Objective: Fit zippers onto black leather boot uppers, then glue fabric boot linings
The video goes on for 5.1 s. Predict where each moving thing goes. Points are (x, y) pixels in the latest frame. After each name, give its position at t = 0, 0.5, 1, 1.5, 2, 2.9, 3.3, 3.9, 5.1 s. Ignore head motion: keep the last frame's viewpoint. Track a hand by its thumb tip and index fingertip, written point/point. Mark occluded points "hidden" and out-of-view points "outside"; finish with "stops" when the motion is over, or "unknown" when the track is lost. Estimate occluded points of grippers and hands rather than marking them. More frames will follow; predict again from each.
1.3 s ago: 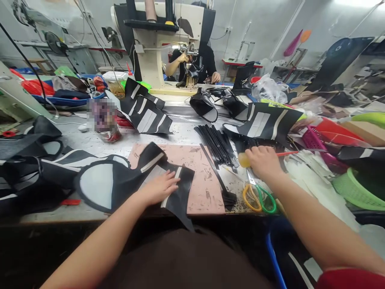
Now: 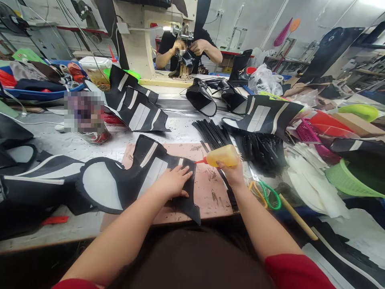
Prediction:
black boot upper with white strips: (141, 178) (142, 178) (142, 178) (142, 176) (143, 178) (143, 176) (167, 176) (161, 181) (152, 179)
yellow glue bottle with red nozzle: (221, 157) (223, 157) (222, 158) (224, 169) (226, 188) (236, 198) (241, 193) (261, 180) (205, 142)
right hand: (217, 161)/(225, 151) (218, 161)/(227, 153) (217, 162)/(226, 154) (219, 174)/(226, 164) (221, 194)/(228, 177) (237, 201)/(235, 187) (243, 195)/(236, 189) (262, 182)/(250, 170) (200, 148)/(206, 137)

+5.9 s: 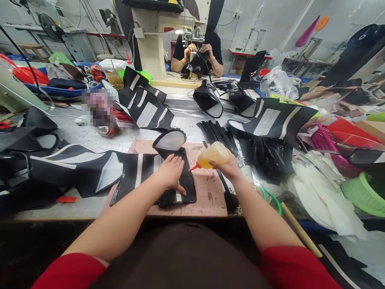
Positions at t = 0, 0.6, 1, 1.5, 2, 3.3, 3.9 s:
black boot upper with white strips: (154, 174) (154, 174) (154, 174) (155, 173) hidden hidden (205, 139)
yellow glue bottle with red nozzle: (213, 157) (220, 167) (223, 176) (226, 185) (227, 189) (244, 176) hidden
right hand: (209, 161)/(214, 147) (215, 173)/(220, 158) (219, 183)/(224, 167) (223, 194)/(226, 172) (225, 201)/(224, 177) (238, 164)/(246, 170) (231, 205)/(230, 181)

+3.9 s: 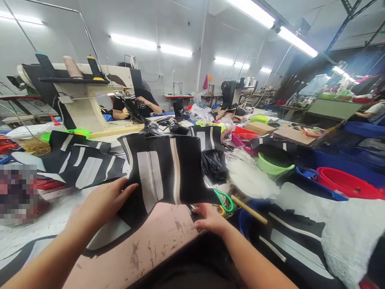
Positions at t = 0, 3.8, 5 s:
black boot upper with white strips: (292, 249) (295, 243) (143, 187)
left hand: (135, 184)/(126, 192) (178, 234)/(176, 230) (140, 161)/(140, 147)
right hand: (193, 229)/(189, 205) outside unknown

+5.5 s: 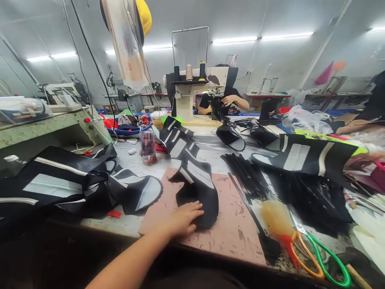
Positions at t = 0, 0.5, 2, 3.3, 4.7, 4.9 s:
yellow glue bottle with red nozzle: (277, 221) (277, 221) (277, 221) (286, 214) (243, 180) (252, 180)
black boot upper with white strips: (197, 185) (199, 187) (202, 183) (188, 192) (173, 198) (173, 198)
white fabric toe lining piece: hidden hidden (201, 218) (162, 221) (144, 200) (145, 200)
left hand: (196, 226)/(204, 214) (196, 229)/(202, 223) (190, 212)/(187, 216) (177, 199)/(170, 204) (210, 227)/(212, 200) unknown

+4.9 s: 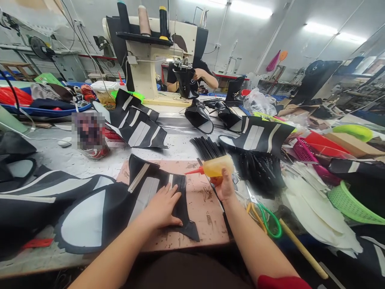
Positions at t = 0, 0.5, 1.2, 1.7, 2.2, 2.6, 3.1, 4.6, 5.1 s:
yellow glue bottle with red nozzle: (218, 167) (221, 170) (209, 170) (211, 173) (214, 189) (220, 204) (227, 209) (273, 212) (265, 202)
black boot upper with white strips: (132, 205) (134, 205) (132, 206) (133, 205) (136, 203) (137, 201) hidden (172, 201) (158, 197)
white fabric toe lining piece: (83, 222) (85, 219) (84, 221) (86, 221) (87, 222) (88, 221) hidden hidden (180, 162)
right hand: (221, 167)/(217, 164) (217, 171)/(220, 166) (204, 173)/(212, 164) (206, 177)/(212, 169) (209, 196)/(215, 182) (215, 216)/(219, 194) (224, 224)/(226, 198) (290, 219)/(270, 207) (273, 207)/(256, 193)

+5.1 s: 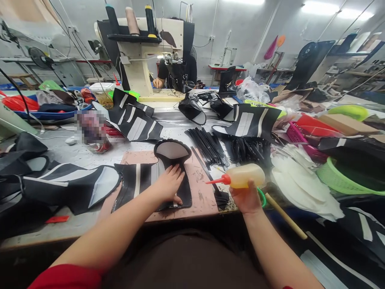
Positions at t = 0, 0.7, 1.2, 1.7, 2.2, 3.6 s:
yellow glue bottle with red nozzle: (245, 177) (201, 150) (202, 151) (207, 161) (212, 174) (261, 170)
right hand: (249, 178)/(237, 170) (196, 153)/(203, 146) (196, 155)/(204, 147) (201, 166)/(206, 156) (207, 178)/(214, 169) (262, 159)/(259, 165)

